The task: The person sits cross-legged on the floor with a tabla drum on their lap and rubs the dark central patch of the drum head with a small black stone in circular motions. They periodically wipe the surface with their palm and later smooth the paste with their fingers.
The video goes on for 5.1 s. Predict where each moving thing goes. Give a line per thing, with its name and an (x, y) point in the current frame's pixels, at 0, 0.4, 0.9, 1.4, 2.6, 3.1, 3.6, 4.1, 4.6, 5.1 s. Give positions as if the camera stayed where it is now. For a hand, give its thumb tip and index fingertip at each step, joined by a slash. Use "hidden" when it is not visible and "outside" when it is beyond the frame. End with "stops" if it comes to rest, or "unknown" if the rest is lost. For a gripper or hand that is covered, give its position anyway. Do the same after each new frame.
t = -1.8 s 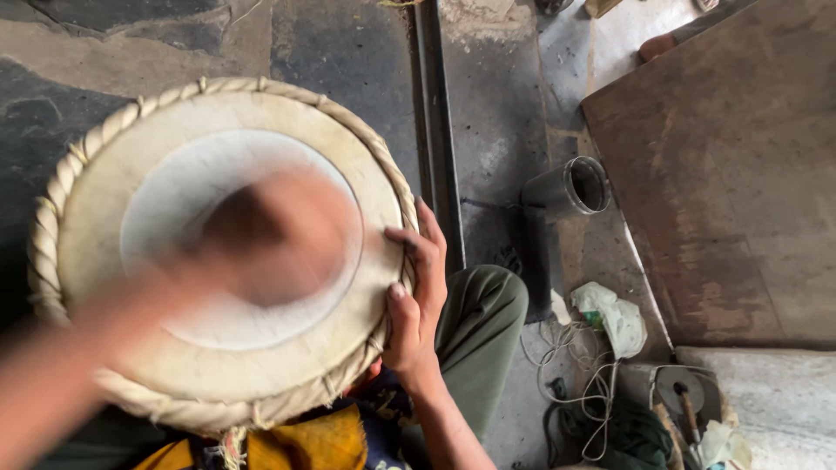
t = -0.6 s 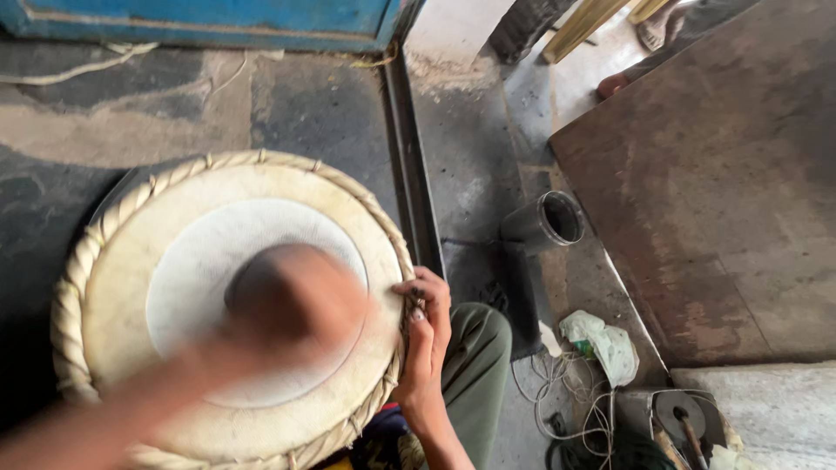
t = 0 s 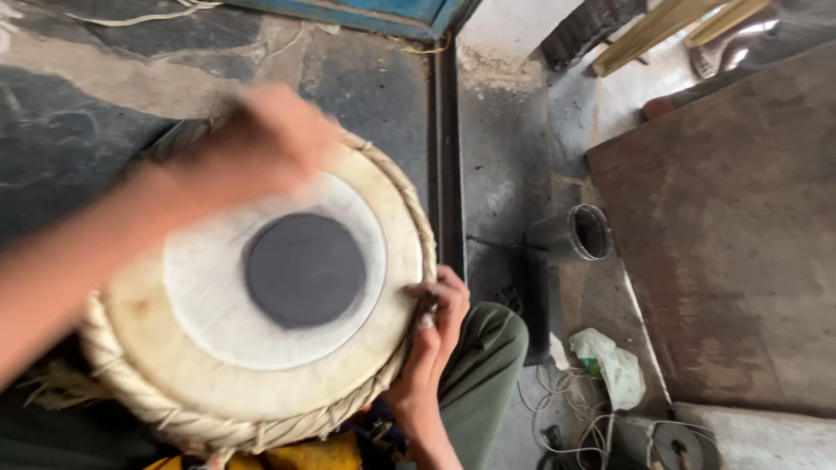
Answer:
tabla drum with dark central patch: (259, 287) (264, 287) (247, 257) (279, 258) (260, 247) (273, 254) (250, 225) (296, 281) (328, 294) (332, 299)
left hand: (313, 160)/(299, 172) (293, 137)/(281, 150) (362, 299)/(344, 311) (322, 185)/(308, 198) (250, 139)/(235, 156) (318, 175)/(303, 189) (356, 211)/(338, 223) (297, 167)/(295, 180) (361, 188)/(340, 205) (299, 239)/(272, 262)
right hand: (421, 313)/(414, 282) (426, 311)/(413, 282) (430, 306)/(423, 269) (434, 296)/(434, 272) (413, 255)/(406, 247) (411, 263)/(408, 253) (416, 263)/(405, 259) (484, 242)/(474, 229) (479, 318)/(484, 321) (472, 353)/(477, 359)

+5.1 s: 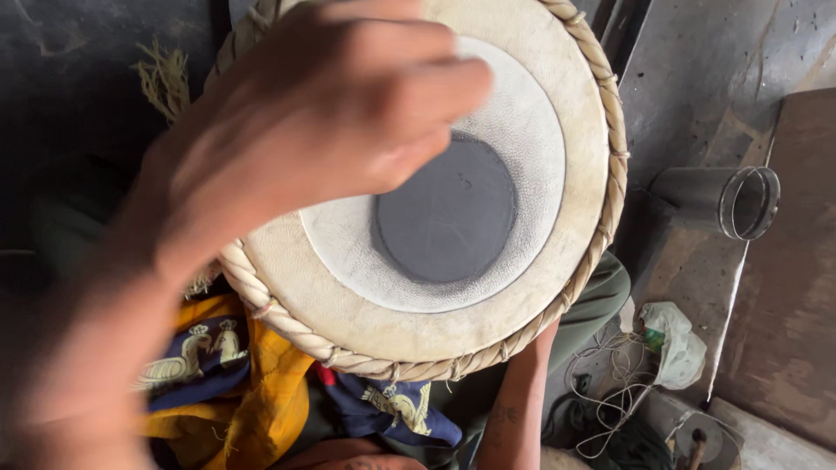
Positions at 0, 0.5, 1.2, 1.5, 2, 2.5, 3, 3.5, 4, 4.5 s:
tabla drum with dark central patch: (418, 176) (425, 184) (417, 178) (412, 178) (409, 168) (394, 104) (370, 116) (388, 126) (406, 129) (384, 154)
left hand: (437, 90)/(398, 113) (388, 147)/(366, 135) (389, 105)/(339, 126) (379, 102)/(334, 126) (439, 196)/(427, 224) (470, 102)/(460, 129) (451, 142)/(440, 167) outside/(393, 20) outside (483, 279)/(466, 296)
right hand: (533, 276)/(534, 283) (558, 265)/(570, 266) (534, 280)/(539, 289) (529, 281)/(535, 290) (553, 229)/(588, 207) (588, 194)/(584, 128) (531, 176)/(581, 141) (572, 176)/(611, 128) (579, 166)/(580, 132) (533, 298)/(540, 293)

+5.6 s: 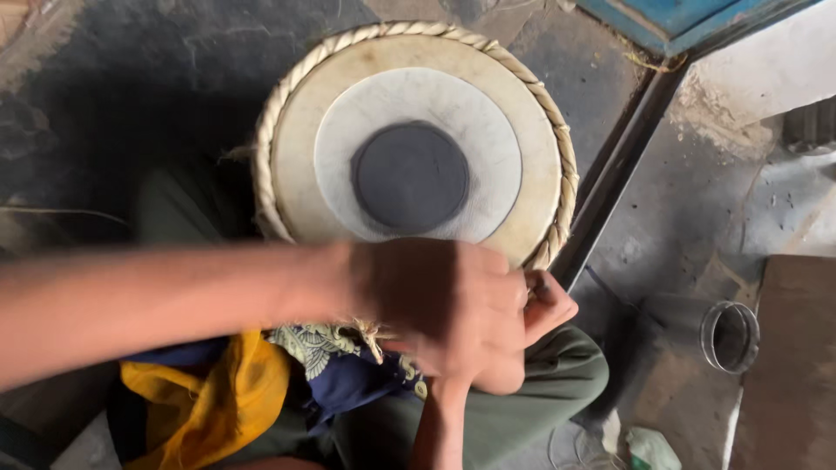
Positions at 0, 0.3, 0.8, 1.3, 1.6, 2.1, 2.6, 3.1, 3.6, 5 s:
tabla drum with dark central patch: (415, 176) (427, 173) (429, 162) (412, 185) (394, 167) (421, 191) (433, 227) (440, 234) (443, 241) (439, 221)
left hand: (469, 274)/(456, 284) (477, 216)/(464, 225) (504, 229)/(491, 236) (434, 133)/(425, 141) (415, 165)/(405, 171) (455, 79)/(445, 83) (463, 155)/(440, 158) (446, 152)/(415, 151) (444, 153)/(416, 164) (407, 134)/(433, 74)
right hand: (520, 295)/(520, 289) (484, 268)/(539, 265) (535, 268)/(545, 254) (544, 258)/(537, 246) (542, 239)/(540, 219) (553, 279)/(545, 265) (551, 364)/(547, 341) (556, 388)/(549, 375) (556, 395)/(553, 386) (294, 263)/(309, 221)

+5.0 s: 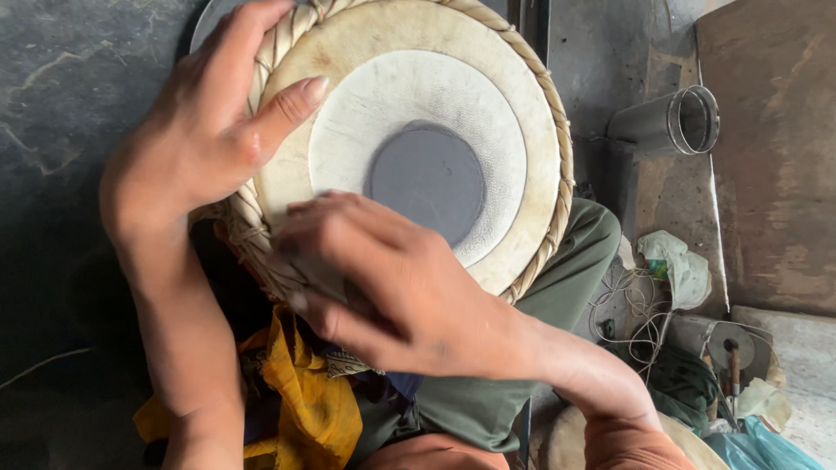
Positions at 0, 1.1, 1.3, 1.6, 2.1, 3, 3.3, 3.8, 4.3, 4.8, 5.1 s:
tabla drum with dark central patch: (398, 163) (411, 155) (410, 166) (397, 172) (439, 201) (381, 158) (385, 163) (401, 163) (386, 162) (366, 155) (351, 153)
left hand: (313, 88)/outside (328, 91)/(278, 17) (332, 89)/outside (461, 213)/(410, 87) (508, 240)/(479, 126) (494, 248)/(475, 134) (492, 245)/(477, 141) (291, 148)/(212, 80) (282, 168)/(210, 107) (269, 183)/(208, 116) (250, 176)/(200, 114)
right hand: (289, 299)/(275, 249) (482, 81)/(491, 70) (588, 193)/(596, 195) (424, 450)/(416, 440) (594, 242)/(611, 221) (621, 131)/(673, 109) (644, 130)/(690, 112) (548, 221)/(564, 194) (552, 227)/(565, 202) (562, 218)/(577, 191) (562, 218)/(576, 193)

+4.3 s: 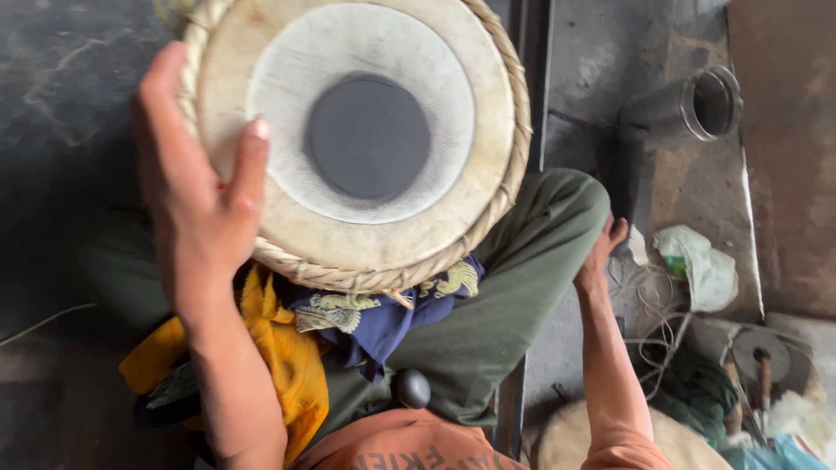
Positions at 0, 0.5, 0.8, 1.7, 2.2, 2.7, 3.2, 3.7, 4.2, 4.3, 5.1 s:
tabla drum with dark central patch: (355, 131) (339, 125) (328, 125) (324, 125) (318, 128) (326, 129) (325, 139) (323, 141) (329, 134) (331, 131) (366, 122)
left hand: (252, 132)/(182, 71) (242, 147)/(183, 80) (228, 142)/(176, 79) (230, 146)/(177, 82) (229, 140)/(217, 127) (226, 148)/(208, 105) (225, 159)/(211, 125) (226, 147)/(228, 209) (238, 97)/(222, 92) (243, 82)/(230, 51) (273, 103)/(222, 37)
right hand: (562, 220)/(578, 194) (575, 212)/(591, 184) (574, 211)/(590, 186) (590, 202)/(609, 185) (561, 219)/(575, 190) (598, 208)/(613, 197) (572, 199)/(589, 181) (616, 199)/(626, 201) (652, 229)/(676, 196) (642, 232)/(668, 190) (434, 220)/(409, 183)

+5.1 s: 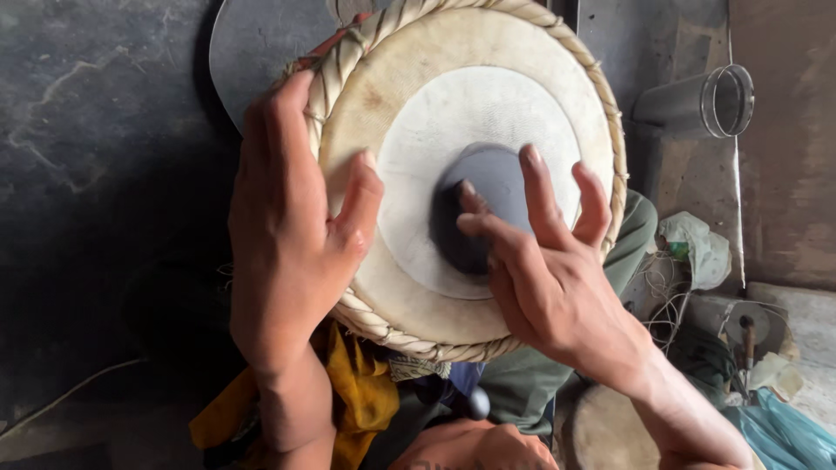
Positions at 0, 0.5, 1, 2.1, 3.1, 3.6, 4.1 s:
tabla drum with dark central patch: (464, 176) (458, 181) (453, 185) (407, 167) (389, 160) (386, 161) (372, 154)
left hand: (355, 156)/(305, 93) (355, 142)/(304, 85) (348, 142)/(302, 85) (285, 152)/(265, 93) (278, 141)/(247, 82) (269, 153)/(239, 89) (280, 126)/(255, 149)
right hand: (513, 258)/(498, 229) (528, 239)/(524, 216) (519, 234)/(516, 233) (675, 228)/(716, 202) (576, 193)/(588, 173) (578, 211)/(586, 183) (681, 199)/(699, 194)

